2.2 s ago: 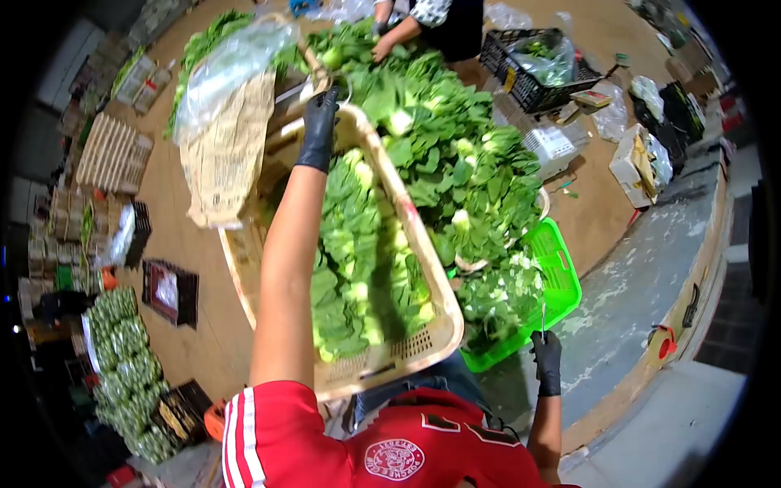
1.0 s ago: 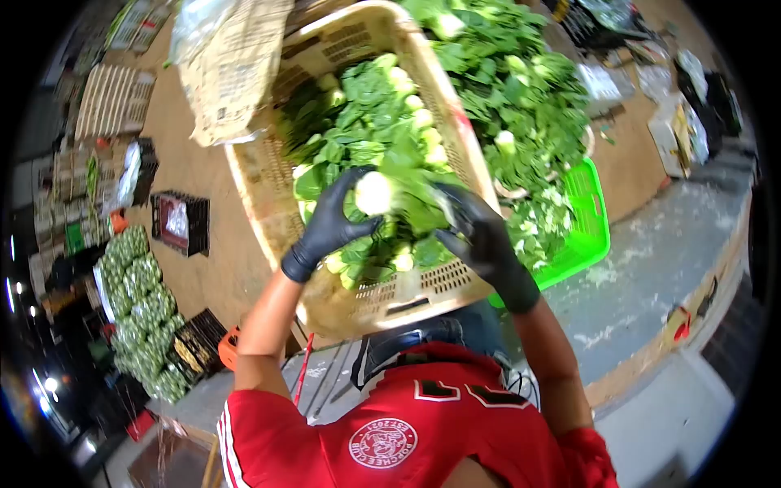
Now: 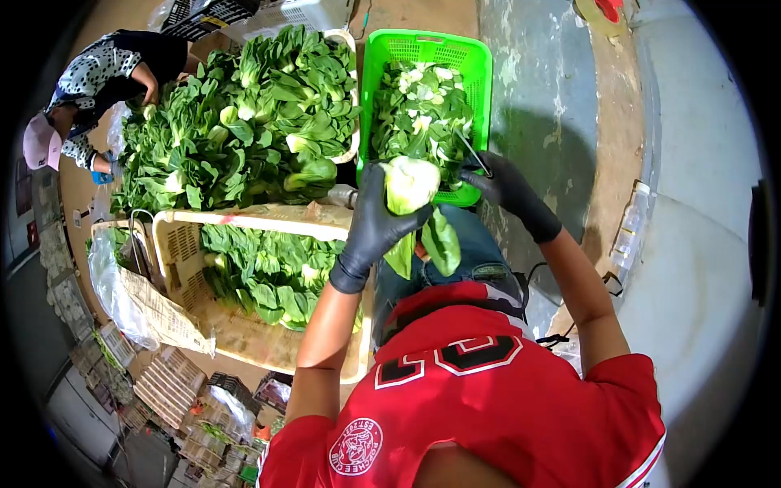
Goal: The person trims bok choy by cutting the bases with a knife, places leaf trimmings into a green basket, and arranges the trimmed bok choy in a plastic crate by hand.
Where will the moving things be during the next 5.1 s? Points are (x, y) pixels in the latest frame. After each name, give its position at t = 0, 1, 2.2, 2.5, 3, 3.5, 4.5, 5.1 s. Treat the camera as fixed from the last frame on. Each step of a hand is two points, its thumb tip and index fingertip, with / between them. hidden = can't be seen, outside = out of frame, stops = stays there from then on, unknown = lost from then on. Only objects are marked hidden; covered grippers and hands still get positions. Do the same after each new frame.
knife with wooden handle: (476, 157) (391, 192) (253, 254) (254, 305) (403, 212) (418, 199) (471, 130) (429, 114)
bok choy head: (415, 201) (436, 245) hidden hidden hidden hidden hidden hidden
bok choy head: hidden hidden (244, 323) (262, 324) (363, 228) (388, 207) (454, 194) (287, 227)
left hand: (430, 213)/(400, 170) (404, 189)/(398, 170) (257, 339)/(233, 333) (258, 343)/(216, 312) (388, 240)/(333, 201) (409, 223)/(376, 176) (418, 156)/(386, 118) (257, 223)/(261, 204)
right hand: (457, 184)/(460, 172) (417, 214)/(405, 205) (260, 275)/(260, 263) (265, 336)/(230, 300) (383, 246)/(366, 182) (425, 206)/(443, 191) (468, 190)/(447, 144) (424, 122)/(421, 111)

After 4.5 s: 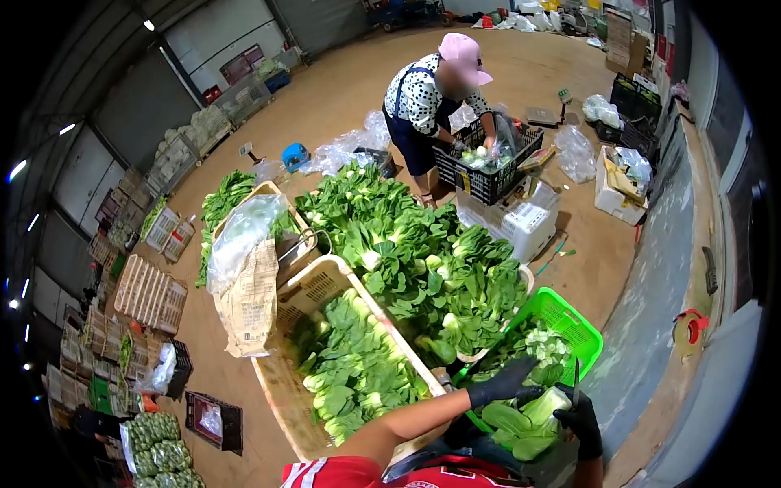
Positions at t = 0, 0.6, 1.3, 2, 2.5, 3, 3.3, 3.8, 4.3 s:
knife with wooden handle: (576, 388) (553, 370) (513, 364) (439, 381) (489, 399) (534, 414) (569, 410) (560, 379) (567, 378)
bok choy head: (535, 421) (433, 367) hidden hidden hidden hidden hidden hidden hidden
bok choy head: hidden hidden (333, 401) (328, 400) (461, 400) (523, 405) (526, 412) (514, 415) (521, 365)
left hand: (535, 388)/(537, 357) (428, 349)/(436, 341) (312, 403)/(311, 400) (316, 408)/(313, 388) (471, 415)/(471, 386) (529, 416)/(528, 396) (533, 427)/(530, 392) (525, 389)/(527, 392) (520, 373)/(518, 345)
right hand: (554, 416)/(559, 389) (547, 373)/(550, 366) (505, 376)/(515, 366) (435, 398)/(438, 383) (475, 411)/(484, 398) (533, 417)/(543, 418) (548, 417)/(556, 408) (538, 396)/(543, 381) (556, 392)/(568, 378)

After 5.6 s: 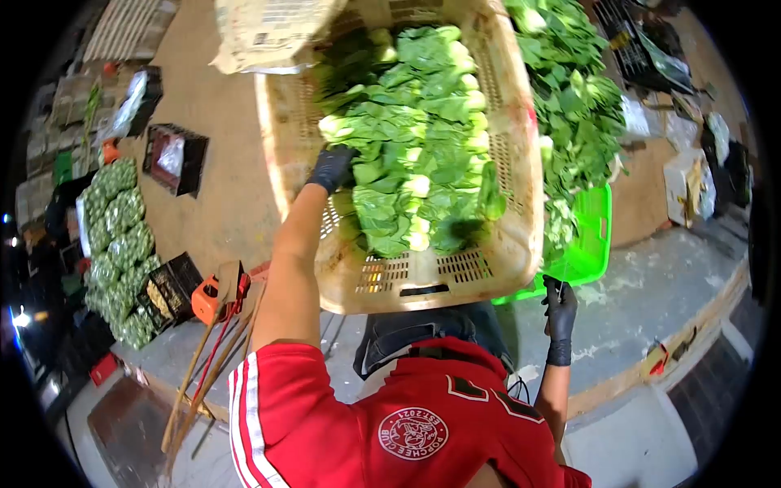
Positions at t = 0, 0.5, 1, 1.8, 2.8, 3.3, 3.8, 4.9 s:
knife with wooden handle: (561, 290) (591, 309) (629, 334) (617, 346) (585, 298) (573, 288) (580, 285) (595, 347)
bok choy head: (366, 165) (529, 380) (588, 338) (594, 350) hidden hidden hidden hidden
bok choy head: hidden hidden hidden hidden (371, 205) (368, 206) (597, 301) (624, 353)
left hand: (353, 179)/(357, 153) (498, 369)/(534, 353) (592, 354)/(605, 307) (604, 356)/(606, 333) (339, 93)/(338, 88) (345, 215)/(345, 191) (558, 325)/(579, 234) (595, 349)/(606, 316)
right hand: (550, 283)/(548, 281) (525, 285)/(511, 274) (599, 349)/(614, 321) (601, 353)/(615, 332) (579, 290)/(587, 281) (566, 280)/(569, 269) (549, 293)/(574, 250) (584, 343)/(588, 337)

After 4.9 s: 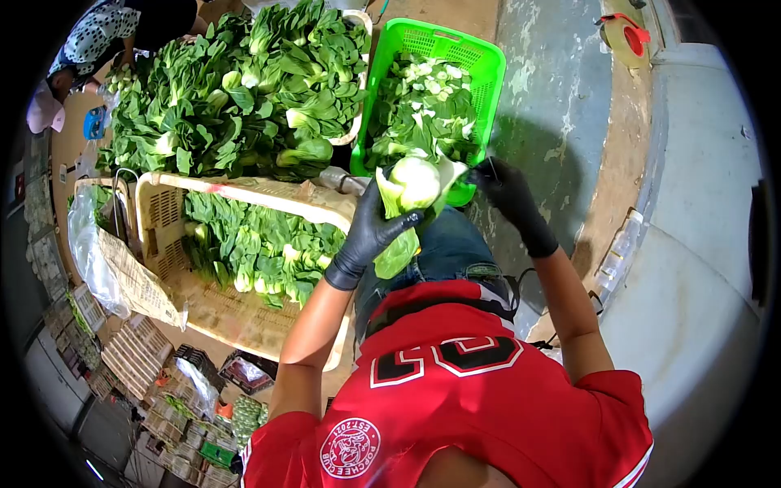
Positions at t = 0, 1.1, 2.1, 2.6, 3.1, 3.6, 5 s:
knife with wooden handle: (491, 166) (282, 108) (328, 187) (297, 287) (362, 215) (452, 151) (253, 120)
bok choy head: (411, 198) (237, 110) hidden hidden hidden hidden hidden
bok choy head: hidden hidden (309, 295) (281, 308) (331, 257) (410, 216) (235, 148)
left hand: (423, 214)/(402, 168) (270, 301)/(256, 299) (303, 306)/(298, 304) (293, 332)/(265, 321) (353, 257)/(309, 218) (429, 226)/(389, 178) (293, 313)/(284, 312)
right hand: (464, 188)/(468, 171) (233, 66)/(230, 91) (314, 189)/(319, 182) (295, 302)/(276, 283) (368, 233)/(371, 211) (452, 169)/(462, 170) (221, 108)/(225, 111)

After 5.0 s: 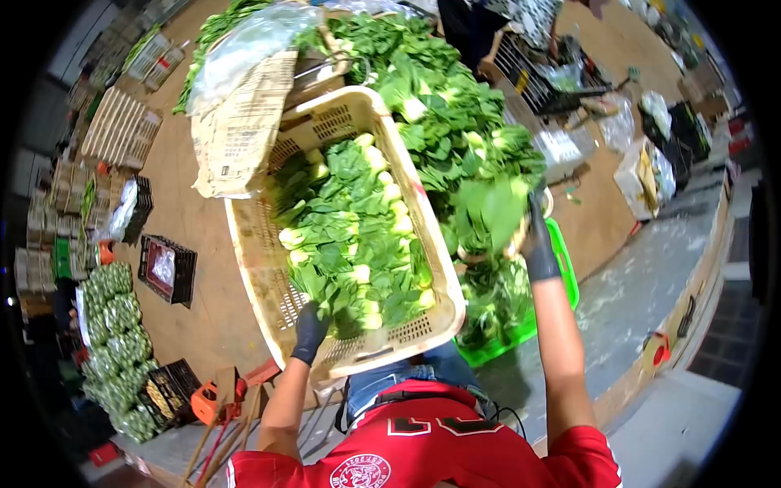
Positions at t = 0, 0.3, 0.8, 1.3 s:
knife with wooden handle: (526, 220) (444, 99) (488, 305) (470, 324)
left hand: (328, 315)/(319, 304) (327, 332)/(326, 333) (325, 310)/(315, 306) (331, 309)/(309, 292)
right hand: (532, 194)/(514, 187) (435, 73)/(426, 79) (481, 281)/(478, 277) (453, 324)/(455, 314)

